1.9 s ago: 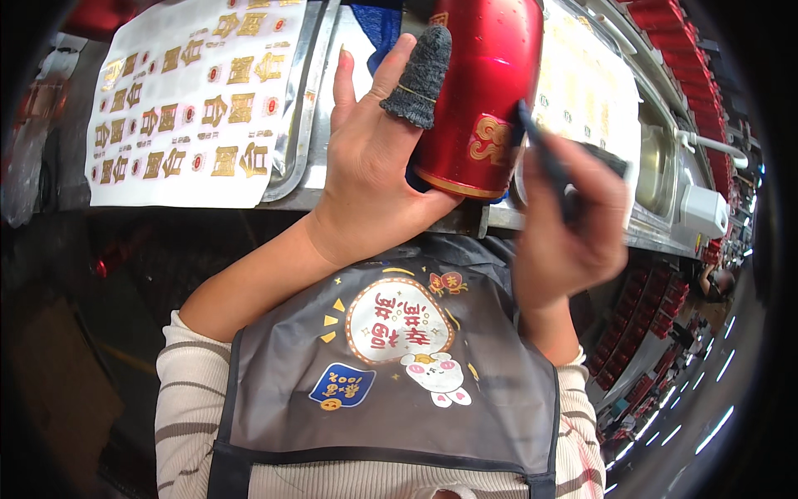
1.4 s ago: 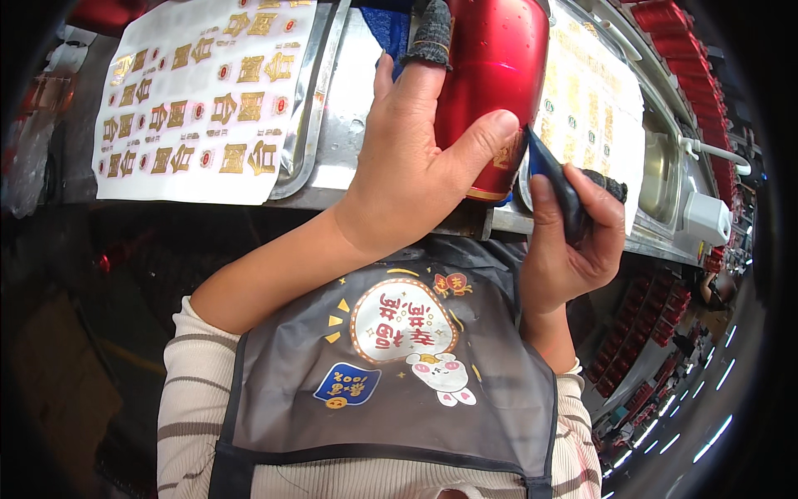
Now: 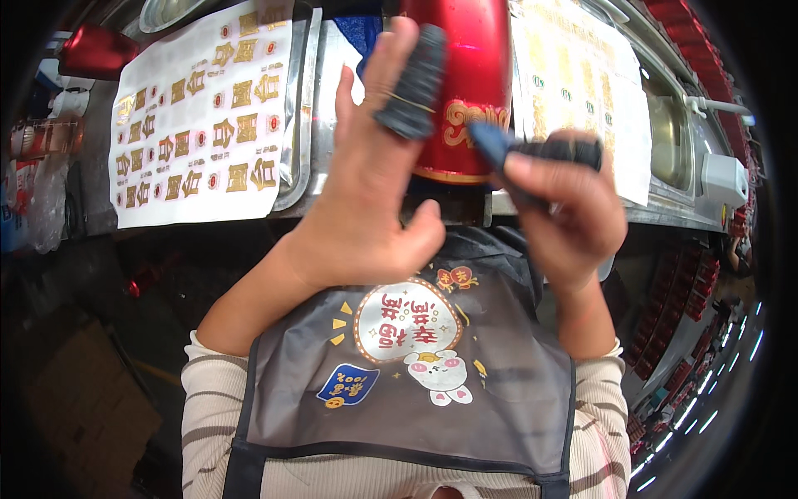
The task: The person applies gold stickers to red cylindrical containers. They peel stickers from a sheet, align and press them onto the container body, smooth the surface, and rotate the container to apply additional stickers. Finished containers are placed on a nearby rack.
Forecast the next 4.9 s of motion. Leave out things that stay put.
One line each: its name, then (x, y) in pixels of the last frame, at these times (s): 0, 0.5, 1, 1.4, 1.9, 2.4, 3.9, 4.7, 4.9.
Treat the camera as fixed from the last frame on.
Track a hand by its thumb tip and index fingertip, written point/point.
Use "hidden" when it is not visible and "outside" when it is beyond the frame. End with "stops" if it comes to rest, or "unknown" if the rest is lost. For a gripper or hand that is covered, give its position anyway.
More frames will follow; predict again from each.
red bottle with gold decals: (459, 77) (443, 79) (445, 75) (448, 71) (450, 74) (454, 75) (453, 76) (447, 81) (433, 42)
blue plastic scraper: (501, 152) (536, 109) (542, 131) (517, 200) (526, 206) (525, 202) (518, 203) (556, 146) (433, 120)
left hand: (431, 190)/(439, 60) (449, 182)/(404, 43) (467, 193)/(406, 39) (459, 102)/(407, 62) (473, 107)/(418, 69) (480, 107)/(422, 69) (490, 130)/(429, 76) (443, 193)/(381, 63) (432, 175)/(383, 73)
right hand: (504, 194)/(512, 168) (526, 128)/(549, 108) (543, 135)/(548, 113) (491, 114)/(497, 133) (497, 130)/(498, 127) (500, 123)/(498, 125) (496, 118)/(499, 118) (560, 111)/(547, 99) (445, 126)/(466, 78)

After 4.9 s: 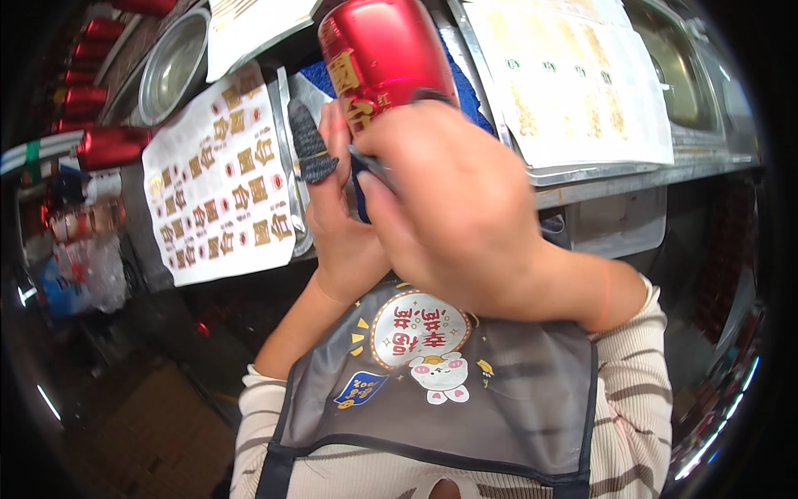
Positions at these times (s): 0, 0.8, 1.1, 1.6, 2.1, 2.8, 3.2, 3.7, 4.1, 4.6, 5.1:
red bottle with gold decals: (387, 69) (403, 101) (408, 102) (423, 90) (421, 97) (429, 88) (418, 93) (470, 66) (222, 315) (235, 351) (237, 341)
blue plastic scraper: (372, 168) (510, 139) (517, 121) (468, 180) (502, 196) (468, 180) (563, 154) hidden hidden hidden hidden
left hand: (425, 194)/(350, 115) (430, 200)/(351, 106) (439, 203)/(378, 113) (407, 201)/(397, 150) (418, 214)/(393, 158) (423, 203)/(379, 141) (289, 61)/(295, 46) outside (188, 343)/(185, 340) (224, 362)/(227, 368) (223, 352)/(226, 356)
right hand: (390, 166)/(387, 120) (504, 127)/(513, 118) (498, 128)/(513, 100) (481, 205)/(464, 191) (479, 199)/(503, 162) (445, 168)/(455, 138) (582, 120)/(573, 112) (454, 188)/(475, 78) (387, 195)/(312, 118) outside outside

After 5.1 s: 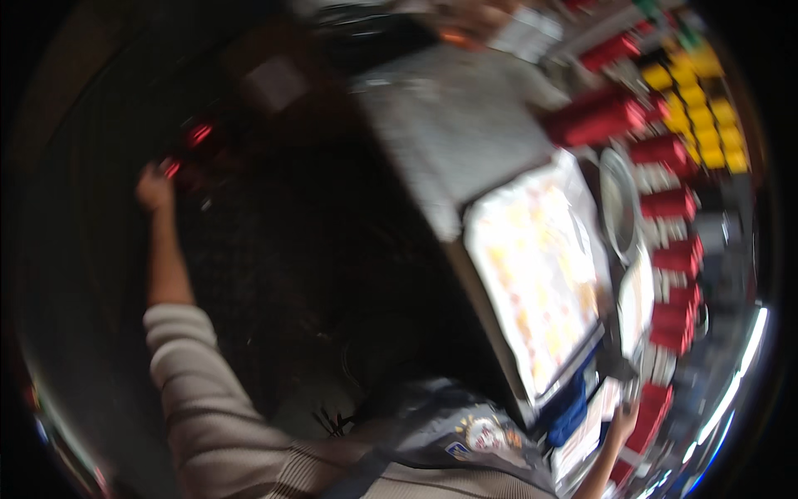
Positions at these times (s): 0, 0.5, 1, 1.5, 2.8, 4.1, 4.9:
red bottle with gold decals: (182, 175) (174, 207) stops
blue plastic scraper: hidden (594, 417) (556, 451) hidden (656, 308) hidden (651, 394)
plain red bottle: (596, 119) (596, 119) (628, 112) (576, 403) (595, 396) stops
plain red bottle: hidden hidden hidden hidden (656, 224) (488, 48) (552, 65)
plain red bottle: hidden hidden hidden hidden (675, 285) (683, 293) (506, 56)
left hand: (163, 161)/(157, 165) (447, 77)/(403, 31) (650, 120)/(651, 74) (617, 409)/(609, 375) (688, 232)/(680, 218) (542, 12)/outside (558, 106)/(491, 33)
right hand: (619, 409)/(631, 399) (616, 393)/(632, 384) (578, 431)/(593, 426) (542, 431)/(592, 412) (677, 288)/(686, 298) (691, 295)/(696, 285) (670, 358)/(690, 324)

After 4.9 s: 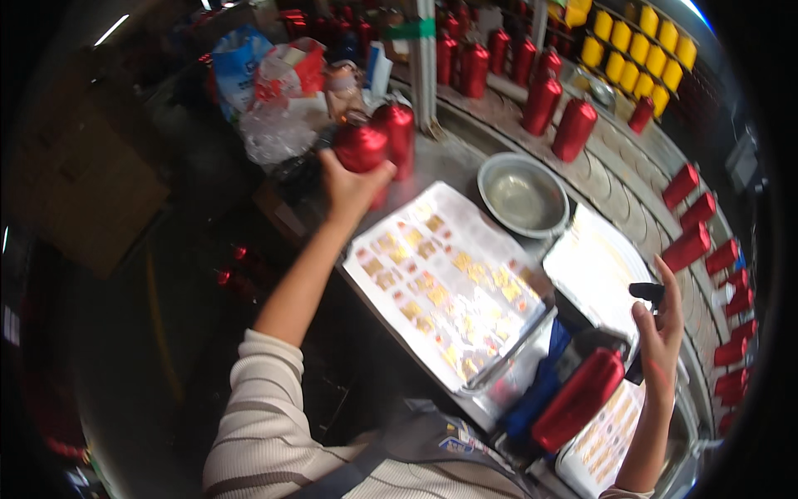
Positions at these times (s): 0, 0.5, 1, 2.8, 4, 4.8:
blue plastic scraper: (636, 364) (629, 465) hidden (657, 430) (549, 458) (555, 461)
plain red bottle: (363, 156) (347, 160) (344, 166) stops
gold sticker strip: hidden hidden hidden (657, 364) (547, 411) (551, 413)
left hand: (390, 167)/(346, 150) (407, 192)/(377, 166) (467, 246)/(464, 226) (651, 343)/(660, 313) (530, 397)/(550, 374) (534, 398)/(551, 367)
right hand: (636, 309)/(656, 258) (655, 424)/(662, 407) (622, 418)/(631, 401) (668, 385)/(656, 389) (560, 423)/(559, 429) (565, 427)/(564, 433)

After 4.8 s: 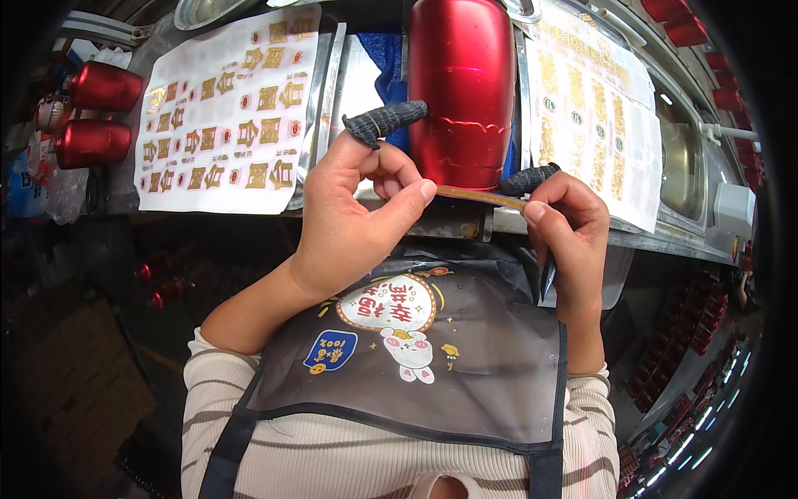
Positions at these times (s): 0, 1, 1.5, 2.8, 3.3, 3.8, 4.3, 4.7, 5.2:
blue plastic scraper: (546, 274) (526, 267) (516, 264) (516, 253) (530, 265) (530, 259) (530, 261) (535, 256) (531, 263)
gold sticker strip: (480, 196) (455, 189) (484, 190) (463, 184) (459, 187) (454, 184) (456, 188) (469, 185) (456, 188)
left hand: (425, 187)/(414, 120) (469, 199)/(411, 104) (421, 220)/(418, 171) (439, 213)/(465, 189) (401, 223)/(400, 182) (431, 207)/(469, 190) (401, 217)/(405, 178) (443, 216)/(446, 196) (402, 222)/(397, 184)
right hand: (527, 207)/(533, 217) (490, 190)/(509, 192) (496, 185)/(518, 192) (500, 189)/(502, 189) (508, 198)/(510, 200) (508, 191)/(507, 195) (502, 198)/(506, 200) (508, 192)/(508, 191) (503, 197)/(508, 201)

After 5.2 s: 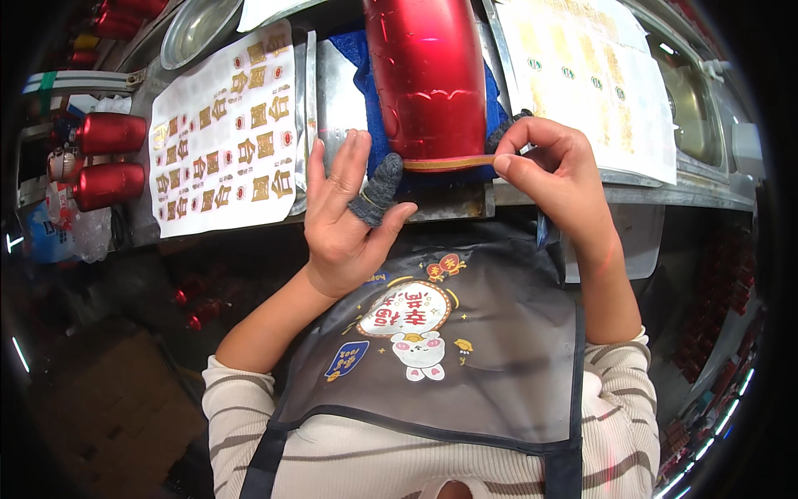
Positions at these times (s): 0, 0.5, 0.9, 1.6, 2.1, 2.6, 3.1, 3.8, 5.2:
blue plastic scraper: (542, 230) (548, 223) (539, 228) (536, 228) (540, 225) (534, 224) (514, 235) (484, 251) (477, 235)
plain red bottle: (426, 75) (434, 63) (426, 75) (424, 55) (432, 73) (426, 68) (438, 81) (426, 73) (425, 70)
gold sticker strip: (449, 162) (466, 157) (448, 164) (464, 162) (457, 162) (466, 161) (461, 158) (441, 164) (450, 162)
left hand: (404, 207)/(390, 169) (456, 173)/(470, 146) (403, 205)/(391, 164) (455, 172)/(455, 113) (411, 201)/(409, 166) (450, 171)/(449, 111) (417, 207)/(406, 175) (431, 165)/(403, 87) (405, 192)/(420, 162)
right hand: (500, 163)/(506, 167) (506, 153)/(507, 158) (500, 158)/(501, 163) (494, 160)/(497, 162) (501, 157)/(502, 162) (500, 149)/(499, 155) (432, 167)/(499, 133) (482, 174)/(492, 142) (471, 155)/(485, 116)

